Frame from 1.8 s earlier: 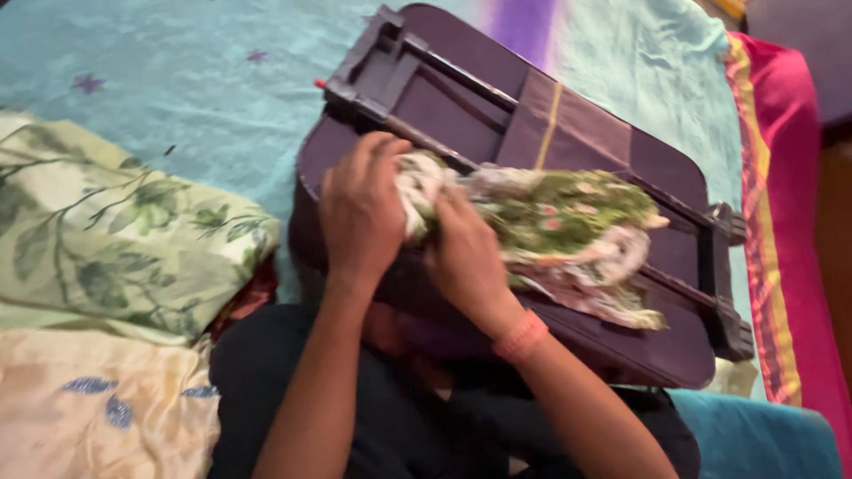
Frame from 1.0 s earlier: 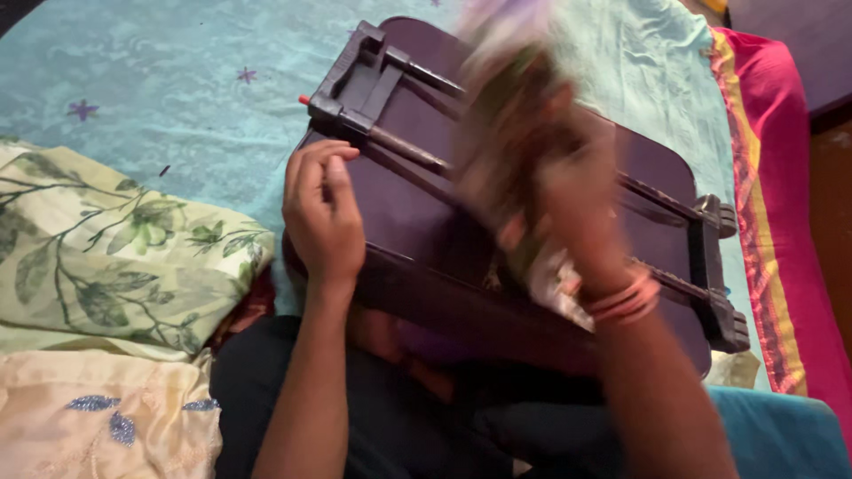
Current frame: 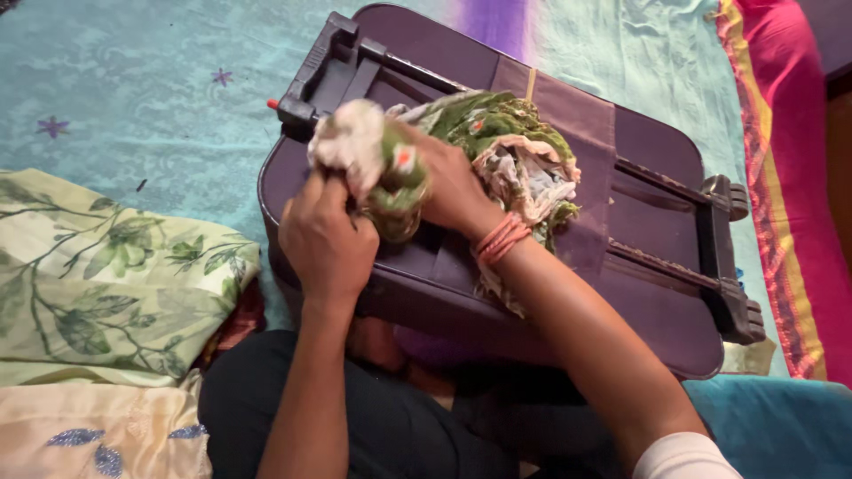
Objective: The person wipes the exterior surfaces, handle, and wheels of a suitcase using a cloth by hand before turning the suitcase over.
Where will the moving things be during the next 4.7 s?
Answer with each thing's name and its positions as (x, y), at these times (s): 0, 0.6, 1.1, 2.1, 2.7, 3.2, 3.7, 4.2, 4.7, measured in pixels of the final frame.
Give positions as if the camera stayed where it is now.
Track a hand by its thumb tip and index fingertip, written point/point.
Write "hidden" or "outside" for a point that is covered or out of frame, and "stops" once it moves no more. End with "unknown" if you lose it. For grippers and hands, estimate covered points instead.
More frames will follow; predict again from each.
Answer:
purple wheeled suitcase: (495, 197) (495, 197) (509, 215) (516, 192) (506, 189) (509, 193) (522, 196) (545, 210) (552, 211)
green and white patterned cloth: (459, 160) (471, 210) (479, 218) (465, 147) (484, 72) (394, 26) (469, 219) (388, 226) (462, 230)
left hand: (356, 201)/(348, 186) (253, 175)/(236, 149) (282, 177)/(274, 161) (340, 162)/(311, 131) (344, 165)/(312, 131) (313, 154)/(319, 137) (292, 153)/(321, 139) (330, 166)/(326, 143) (330, 161)/(322, 144)
right hand: (385, 178)/(381, 128) (407, 286)/(380, 250) (434, 297)/(432, 283) (441, 136)/(445, 105) (440, 53)/(442, 40) (411, 17)/outside (500, 213)/(511, 176) (394, 275)/(394, 221) (451, 266)/(477, 227)

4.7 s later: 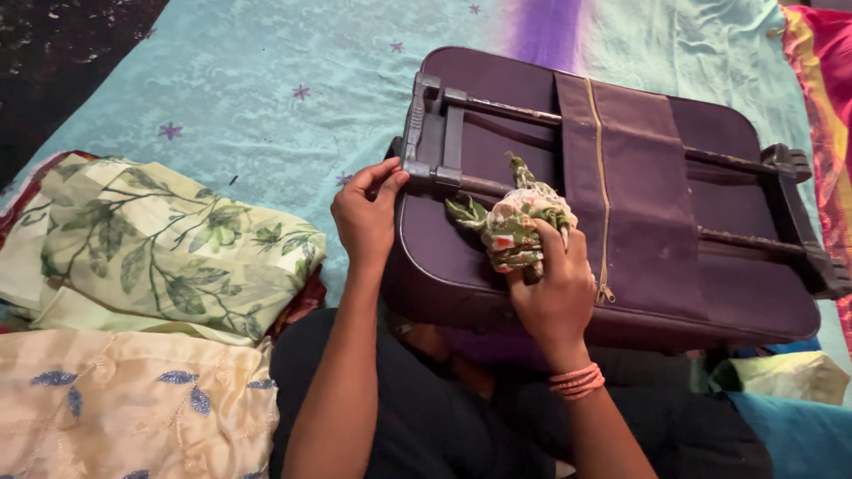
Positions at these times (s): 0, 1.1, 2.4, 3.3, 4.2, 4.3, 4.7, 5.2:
left hand: (400, 173)/(393, 159) (382, 179)/(393, 156) (419, 179)/(415, 145) (410, 175)/(417, 136) (414, 117)/(424, 67) (414, 118)/(429, 69) (419, 110)/(399, 60) (420, 123)/(404, 96)
right hand: (513, 257)/(536, 220) (509, 258)/(533, 218) (499, 254)/(523, 213) (501, 253)/(524, 214) (491, 254)/(519, 212) (491, 254)/(518, 211) (490, 254)/(516, 211) (491, 255)/(510, 213)

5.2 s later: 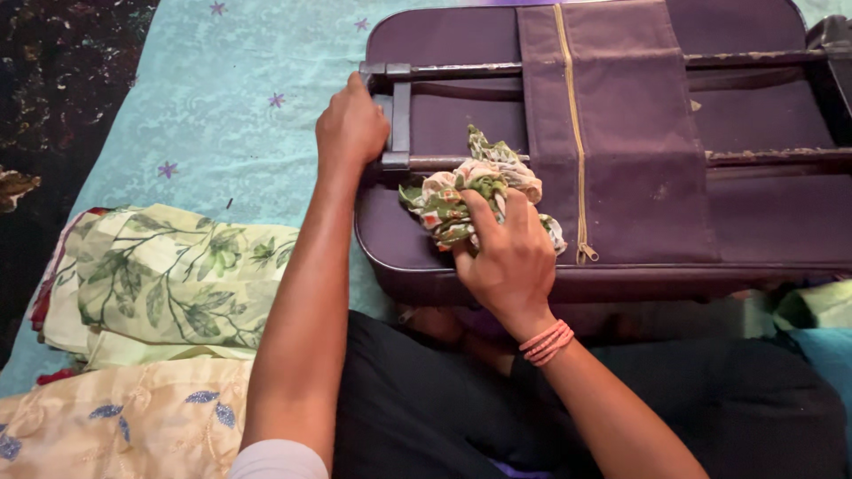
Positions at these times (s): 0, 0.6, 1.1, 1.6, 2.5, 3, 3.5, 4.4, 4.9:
purple wheeled suitcase: (602, 149) (603, 139) (588, 152) (575, 151) (588, 153) (594, 154) (594, 153) (563, 159) (569, 160)
green and white patterned cloth: (477, 197) (419, 246) outside (806, 179) hidden hidden outside outside outside
left hand: (376, 107)/(354, 83) (363, 98)/(345, 96) (363, 102)/(346, 98) (362, 105)/(345, 98) (362, 102)/(342, 99) (359, 103)/(338, 96) (361, 106)/(341, 96) (349, 108)/(331, 107) (349, 111)/(330, 108)
right hand: (460, 238)/(465, 191) (416, 291)/(396, 250) (814, 220)/outside (802, 207)/(820, 173) unknown

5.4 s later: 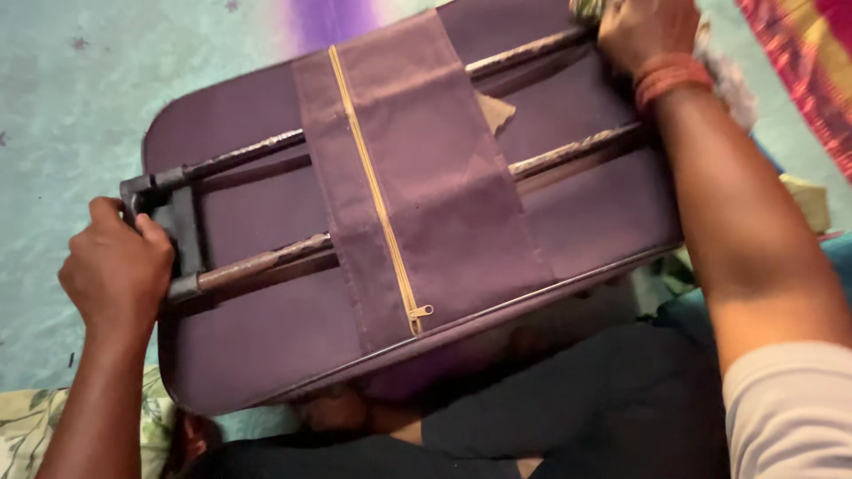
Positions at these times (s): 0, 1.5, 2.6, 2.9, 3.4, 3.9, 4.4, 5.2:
purple wheeled suitcase: (419, 193) (341, 190) (358, 191) (402, 174) (429, 243) (429, 243) (429, 243) (418, 187)
green and white patterned cloth: (692, 60) (450, 313) (470, 350) (487, 382) (476, 348) (476, 393) stops
left hand: (142, 220)/(117, 221) (77, 270)/(98, 255) (110, 284)/(145, 261) (141, 281)/(155, 263) (147, 380)/(156, 354) (483, 423)/(500, 405) (402, 389)/(414, 369) (413, 335)/(424, 326)
right hand: (625, 6)/(616, 3) (371, 350)/(366, 313) (375, 456)/(372, 438) (457, 478)/(452, 456) (512, 419)/(518, 389) outside/(465, 465) (495, 331)/(506, 275) (460, 365)/(453, 312)

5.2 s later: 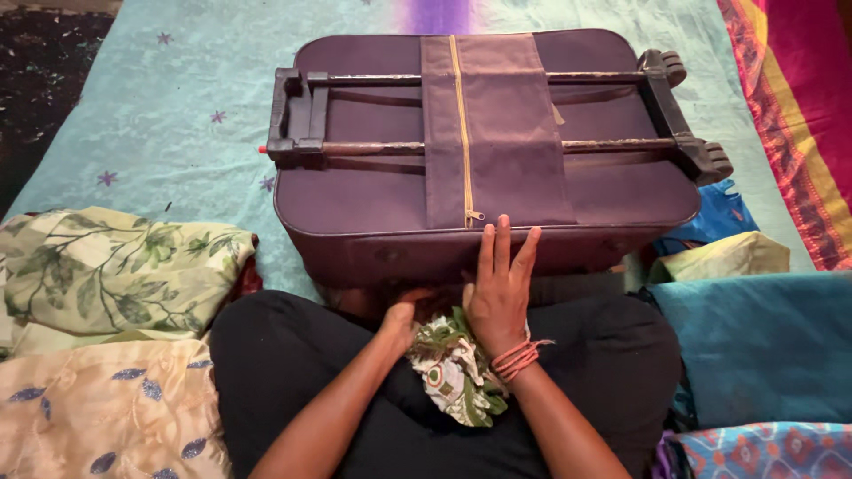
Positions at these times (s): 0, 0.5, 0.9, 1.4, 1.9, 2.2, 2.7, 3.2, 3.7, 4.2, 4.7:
purple wheeled suitcase: (486, 153) (471, 160) (461, 126) (448, 22) (451, 41) (452, 52) (459, 55) (446, 78) (436, 72) stops
left hand: (428, 292)/(439, 289) (402, 279)/(404, 278) (374, 207)/(388, 228) (269, 160)/(238, 153) (253, 145)/(232, 136) (238, 153)/(225, 144) (176, 104)/(156, 86) (262, 136)/(230, 134) (267, 128)/(261, 138) (258, 97)/(260, 100) (221, 65)/(231, 61)
right hand: (478, 278)/(491, 226) (484, 293)/(500, 241) (579, 197)/(571, 142) (570, 86)/(560, 16) (593, 122)/(669, 63) (629, 133)/(646, 116) (688, 128)/(700, 133) (630, 124)/(653, 115) (601, 125)/(622, 110) (615, 111)/(622, 105) (649, 102)/(645, 106)

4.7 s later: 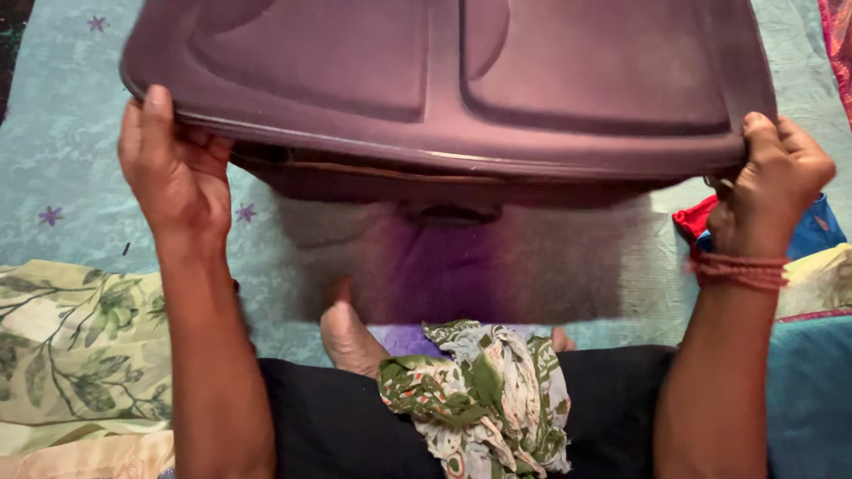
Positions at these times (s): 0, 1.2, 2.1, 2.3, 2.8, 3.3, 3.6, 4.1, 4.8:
purple wheeled suitcase: (450, 80) (489, 115) (460, 124) (460, 124) (455, 126) (464, 134) (471, 145) (467, 139) (493, 124)
left hand: (147, 93)/(166, 80) (355, 258)/(333, 227) (329, 247)/(308, 214) (329, 245)/(307, 212) (336, 250)/(316, 216) (322, 279)/(302, 268) (317, 279)/(304, 267) (486, 191)/(476, 149) (496, 183)/(491, 132)
right hand: (754, 116)/(746, 121) (760, 148)/(760, 153) (707, 182)/(732, 198) (713, 180)/(738, 195) (699, 182)/(730, 193) (689, 198)/(718, 202) (680, 200)/(708, 200) (681, 204)/(719, 199) (489, 226)/(508, 163)

